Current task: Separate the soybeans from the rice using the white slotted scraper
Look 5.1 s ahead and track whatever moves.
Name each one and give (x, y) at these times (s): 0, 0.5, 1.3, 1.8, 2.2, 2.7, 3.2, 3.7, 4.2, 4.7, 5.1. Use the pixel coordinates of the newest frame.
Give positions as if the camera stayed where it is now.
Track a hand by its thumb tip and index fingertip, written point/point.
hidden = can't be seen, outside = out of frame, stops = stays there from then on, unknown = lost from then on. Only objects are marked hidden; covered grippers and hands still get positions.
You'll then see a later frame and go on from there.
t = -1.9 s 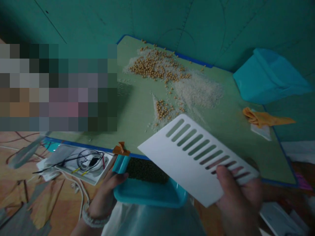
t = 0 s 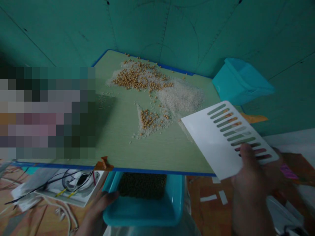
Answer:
white slotted scraper: (203, 146) (221, 137) (209, 139) (195, 108) (175, 112) (176, 111) (174, 114) (175, 113) (173, 116) (171, 121) (172, 119)
left hand: (121, 187)/(121, 171) (120, 189)/(119, 170) (119, 188)/(119, 169) (115, 189)/(116, 171) (118, 190)/(118, 182) (123, 183)/(123, 171) (122, 182)/(121, 168) (123, 182)/(123, 169) (124, 184)/(124, 170) unknown

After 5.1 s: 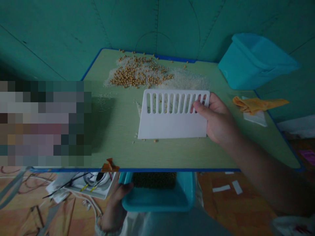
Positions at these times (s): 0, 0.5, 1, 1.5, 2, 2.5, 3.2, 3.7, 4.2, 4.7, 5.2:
white slotted scraper: (174, 115) (176, 111) (172, 119) (173, 129) (169, 143) (167, 144) (161, 143) (190, 101) stops
teal plastic tub with beans: (157, 190) (157, 190) (158, 190) (159, 191) (161, 192) (161, 192) (162, 192) (160, 194) stops
left hand: (134, 181)/(132, 162) (133, 181)/(132, 166) (134, 181)/(132, 166) (133, 180)/(131, 161) (135, 183)/(136, 175) (135, 182)/(139, 172) (134, 183)/(138, 171) (132, 184)/(133, 178) (133, 187)/(133, 181) (133, 185)/(135, 179) (134, 185)/(137, 179)
right hand: (194, 103)/(197, 102) (195, 102)/(198, 100) (189, 107)/(193, 105) (188, 117)/(196, 115) (188, 137)/(195, 134) (185, 144)/(193, 136) (184, 149)/(181, 147) (215, 93)/(209, 98) (219, 90)/(211, 94) (218, 91)/(214, 99) (216, 92)/(213, 99)

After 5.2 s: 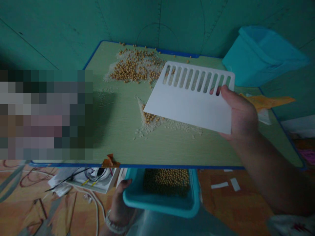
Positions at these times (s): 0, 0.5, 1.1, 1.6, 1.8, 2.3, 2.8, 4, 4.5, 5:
white slotted scraper: (193, 96) (193, 94) (189, 92) (180, 102) (179, 105) (175, 110) (173, 114) (172, 116) (172, 118) (176, 116)
left hand: (134, 181)/(137, 175) (136, 185)/(138, 179) (137, 187)/(137, 179) (135, 186)/(136, 176) (134, 186)/(135, 177) (135, 186)/(137, 176) (132, 185)/(135, 175) unknown
right hand: (221, 87)/(217, 94) (224, 85)/(218, 92) (215, 88)/(208, 93) (210, 95)/(202, 99) (208, 95)/(201, 102) (205, 100)/(198, 104) (203, 103)/(196, 107) (198, 105)/(193, 108) (200, 106)/(193, 109) (200, 102)/(197, 108)

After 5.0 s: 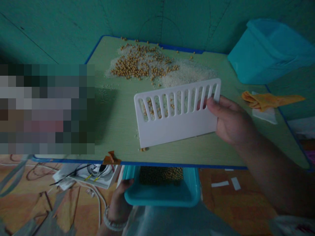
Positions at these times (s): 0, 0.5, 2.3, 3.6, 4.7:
white slotted scraper: (178, 113) (179, 115) (234, 124) (186, 137) (191, 131)
teal plastic tub with beans: (162, 185) (161, 184) (163, 183) hidden (153, 184)
left hand: (134, 180)/(136, 171) (135, 180)/(136, 172) (139, 176)/(142, 167) unknown
right hand: (203, 99)/(201, 105) (204, 99)/(201, 101) (270, 121)/(262, 114) (219, 130)/(214, 131) (222, 128)/(217, 131)

